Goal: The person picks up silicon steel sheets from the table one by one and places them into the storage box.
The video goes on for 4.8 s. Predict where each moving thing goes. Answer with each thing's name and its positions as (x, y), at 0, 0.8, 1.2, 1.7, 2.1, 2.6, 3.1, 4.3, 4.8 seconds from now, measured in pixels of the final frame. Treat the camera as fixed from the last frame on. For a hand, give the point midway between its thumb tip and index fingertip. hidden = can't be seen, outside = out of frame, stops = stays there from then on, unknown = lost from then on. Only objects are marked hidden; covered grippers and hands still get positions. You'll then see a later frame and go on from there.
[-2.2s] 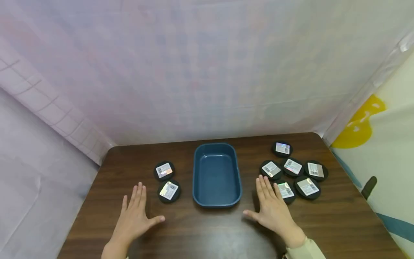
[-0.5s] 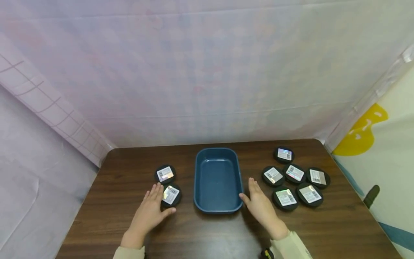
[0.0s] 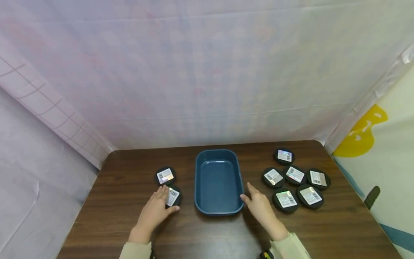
black round disc with label: (171, 196) (171, 196) (174, 200) (174, 201) (174, 201) (175, 200) (175, 197) (190, 187) (209, 184)
left hand: (172, 197) (171, 196) (173, 198) (174, 199) (175, 199) (176, 197) (176, 195) (192, 186) (209, 183)
right hand: (243, 188) (244, 190) (244, 192) (243, 195) stops

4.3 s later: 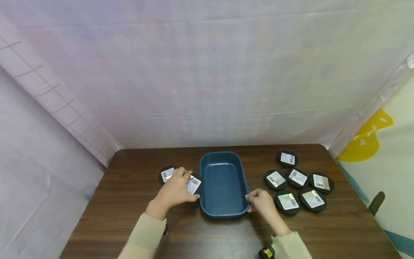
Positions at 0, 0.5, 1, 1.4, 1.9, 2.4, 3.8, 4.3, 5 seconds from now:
black round disc with label: (192, 185) (210, 182) (217, 186) (220, 191) (221, 195) (224, 199) (225, 202) stops
left hand: (194, 184) (211, 181) (218, 186) (221, 190) (222, 194) (225, 199) stops

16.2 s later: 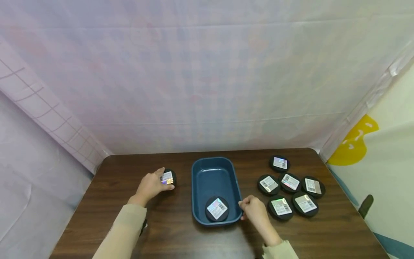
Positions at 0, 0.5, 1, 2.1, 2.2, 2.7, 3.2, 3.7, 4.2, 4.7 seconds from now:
black round disc with label: (167, 178) (166, 180) (167, 178) (175, 174) (176, 173) (181, 171) (183, 171) (183, 171) (187, 170) (191, 170)
left hand: (167, 177) (167, 178) (167, 176) (177, 172) (177, 171) (182, 169) (185, 169) (185, 170) (189, 170) (192, 170)

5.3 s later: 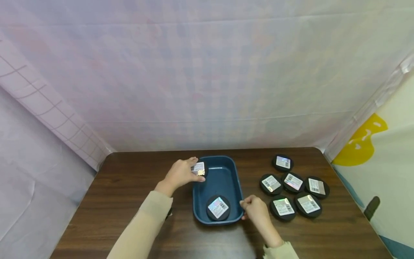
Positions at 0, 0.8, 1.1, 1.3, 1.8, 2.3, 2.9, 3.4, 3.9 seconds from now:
black round disc with label: (199, 169) (206, 171) (209, 172) (209, 171) (211, 172) (213, 174) stops
left hand: (200, 169) (208, 170) (210, 171) (210, 171) (213, 171) (214, 173) (215, 175) stops

